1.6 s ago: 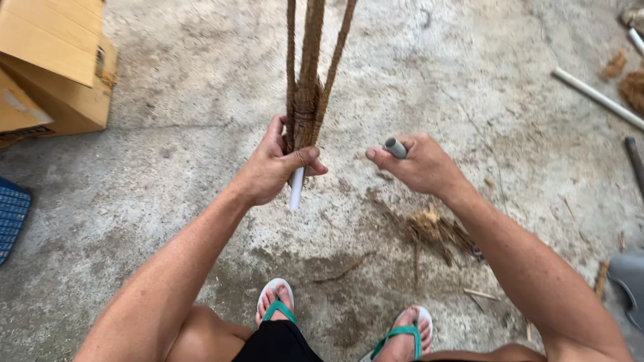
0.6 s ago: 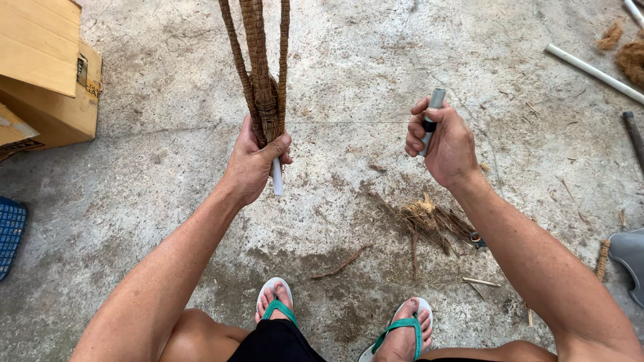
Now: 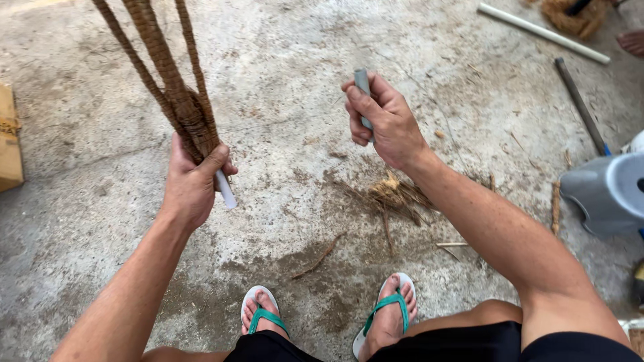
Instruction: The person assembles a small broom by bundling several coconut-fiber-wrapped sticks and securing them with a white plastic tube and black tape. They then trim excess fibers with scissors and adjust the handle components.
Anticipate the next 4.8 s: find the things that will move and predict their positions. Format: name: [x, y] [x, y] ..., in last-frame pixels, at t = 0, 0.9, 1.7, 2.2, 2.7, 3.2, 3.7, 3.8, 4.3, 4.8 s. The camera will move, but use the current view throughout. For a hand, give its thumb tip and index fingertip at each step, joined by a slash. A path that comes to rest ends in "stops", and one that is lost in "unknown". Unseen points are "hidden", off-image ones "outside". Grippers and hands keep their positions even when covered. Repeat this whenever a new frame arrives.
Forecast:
bundle of fiber-wrapped sticks: [181, 101] [243, 102] [275, 139] [273, 149] [286, 148] [291, 151] [301, 156] [301, 154] [300, 153] [299, 146]
short gray tube with black tape: [364, 103] [376, 147] [344, 220] [336, 211] [328, 208] [332, 210] [326, 209] stops
left hand: [226, 147]/[206, 128] [266, 165]/[253, 151] [278, 197]/[269, 186] [264, 203]/[249, 187] [266, 199]/[253, 179] [271, 206]/[259, 182] [273, 209]/[266, 181] [274, 208]/[267, 178] [284, 207]/[265, 176] [290, 196]/[271, 165]
right hand: [357, 91]/[345, 93] [369, 135]/[365, 122] [338, 211]/[336, 205] [333, 202]/[331, 198] [322, 199]/[321, 195] [327, 201]/[327, 196] [315, 193]/[318, 188] [303, 180]/[306, 176] [285, 178]/[296, 160] [281, 192]/[296, 157]

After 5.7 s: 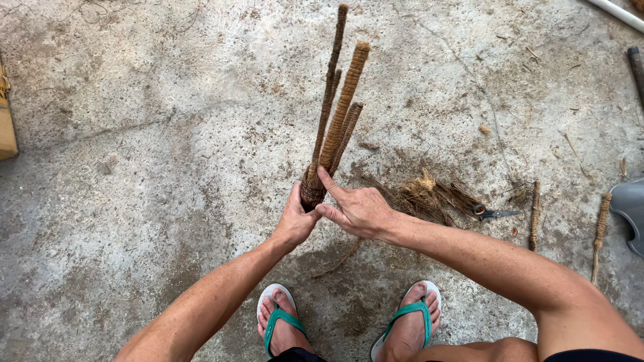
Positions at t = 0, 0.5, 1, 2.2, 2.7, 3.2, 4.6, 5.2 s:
bundle of fiber-wrapped sticks: [329, 146] [316, 156] [301, 158] [275, 142] [282, 136] [273, 105] hidden hidden
left hand: [328, 206]/[312, 185] [314, 215]/[304, 187] [302, 210]/[292, 195] [293, 193]/[272, 186] [294, 189]/[273, 179] [314, 184]/[304, 166] [507, 312]/[539, 298] [483, 322]/[517, 297]
right hand: [320, 211]/[323, 168] [359, 162]/[355, 147] [373, 173]/[372, 173] [374, 235]/[375, 232] [444, 246]/[443, 242] [479, 221]/[476, 214] outside outside

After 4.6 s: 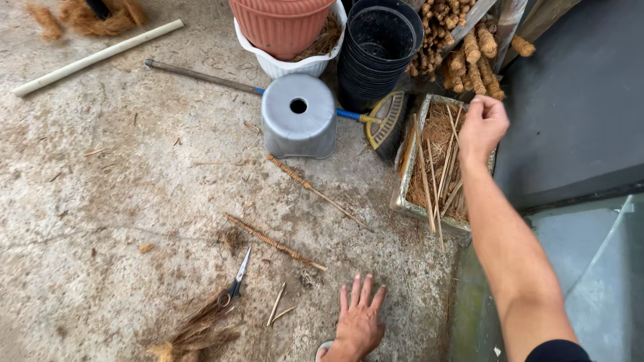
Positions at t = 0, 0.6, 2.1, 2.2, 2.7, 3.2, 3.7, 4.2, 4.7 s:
coconut-fiber-wrapped pole: [486, 40] [486, 40] [486, 40] [486, 40] [486, 40] [495, 51] [513, 58] [498, 102] [410, 110]
coconut-fiber-wrapped pole: [471, 46] [480, 43] [484, 67] [490, 69] [479, 67] [489, 75] [500, 82] stops
left hand: [380, 328]/[379, 286] [385, 340]/[376, 287] [390, 341]/[381, 286] [390, 342]/[382, 287] [390, 341]/[380, 286] [389, 341]/[380, 285] [388, 340]/[379, 285] [386, 340]/[379, 287] [363, 312]/[353, 285]
right hand: [476, 99]/[472, 100] [478, 57]/[493, 44] [489, 109]/[498, 104] [501, 108]/[512, 102] [476, 98]/[496, 98] [501, 74]/[507, 65] [538, 87]/[531, 85] [516, 172]/[513, 161] [405, 151]/[413, 144]

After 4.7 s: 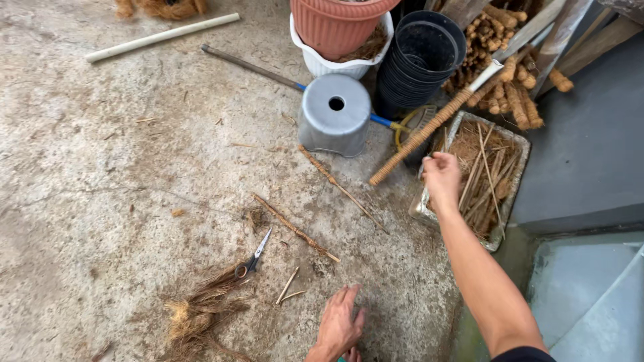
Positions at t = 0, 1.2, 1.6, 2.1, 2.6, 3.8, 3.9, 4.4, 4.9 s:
coconut-fiber-wrapped pole: [438, 121] [423, 153] [545, 128] [594, 76] [592, 64] stops
coconut-fiber-wrapped pole: [529, 106] [529, 106] [529, 106] [529, 106] [529, 106] [550, 89] [549, 93] [575, 125] [535, 196]
left hand: [361, 312]/[355, 284] [310, 297]/[304, 280] [316, 311]/[313, 299] [364, 312]/[362, 294] [390, 323]/[383, 267] [395, 320]/[389, 264] [395, 319]/[388, 263] [388, 320]/[386, 264] [332, 285]/[320, 255]
right hand: [427, 160]/[436, 154] [404, 199]/[416, 187] [514, 160]/[528, 151] [595, 95]/[616, 75] [615, 68]/[624, 66] [562, 113]/[573, 108] [570, 117]/[575, 116] [608, 166]/[641, 165] outside/[637, 162]

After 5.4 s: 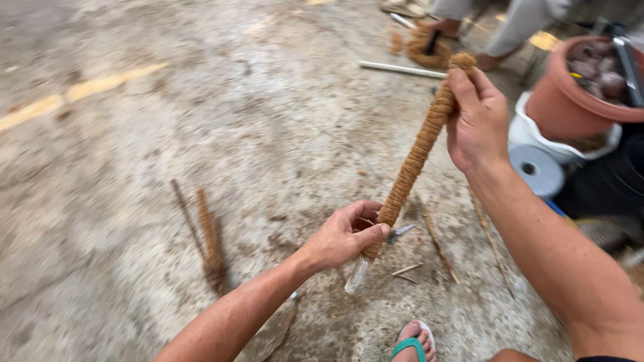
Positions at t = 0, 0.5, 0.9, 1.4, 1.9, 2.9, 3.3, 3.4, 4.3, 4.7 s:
coconut-fiber-wrapped pole: [412, 169] [175, 185] [110, 239] [83, 264] [55, 292] outside outside outside outside outside
left hand: [386, 231]/[384, 212] [207, 254]/[220, 227] [145, 279]/[155, 262] [142, 282]/[136, 273] [128, 293]/[123, 279] [134, 297]/[136, 291] [137, 303]/[119, 291] [136, 304]/[118, 291] [148, 315]/[118, 300] [145, 324]/[118, 310]
right hand: [461, 73]/[452, 69] [219, 196]/[229, 181] [207, 300]/[200, 290] [201, 298]/[190, 280] [185, 295]/[174, 271] [193, 280]/[197, 271] [193, 281]/[193, 273] [193, 280]/[192, 272] [201, 256]/[202, 249] [200, 262]/[202, 258]

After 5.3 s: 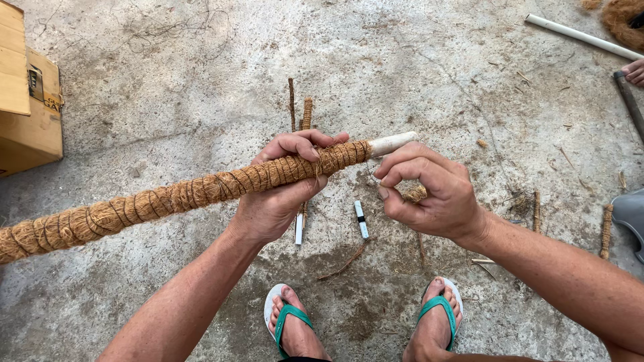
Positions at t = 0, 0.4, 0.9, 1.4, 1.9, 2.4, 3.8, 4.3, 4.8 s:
coconut-fiber-wrapped pole: [206, 190] [208, 189] [208, 190] [201, 197] [200, 178] [210, 145] [207, 140] [202, 136] [212, 137]
left hand: [325, 182]/[315, 161] [327, 181]/[316, 162] [328, 184]/[318, 165] [330, 192]/[322, 176] [329, 210]/[329, 189] [325, 220]/[335, 194] [305, 211]/[317, 181] [288, 205]/[301, 174] [287, 187]/[293, 153]
right hand: [384, 186]/[388, 185] [381, 197]/[387, 192] [378, 200]/[384, 198] [400, 166]/[400, 161] [389, 197]/[384, 187] [385, 216]/[387, 207] [377, 207]/[376, 202] [405, 193]/[418, 203] [417, 131]/[412, 147]

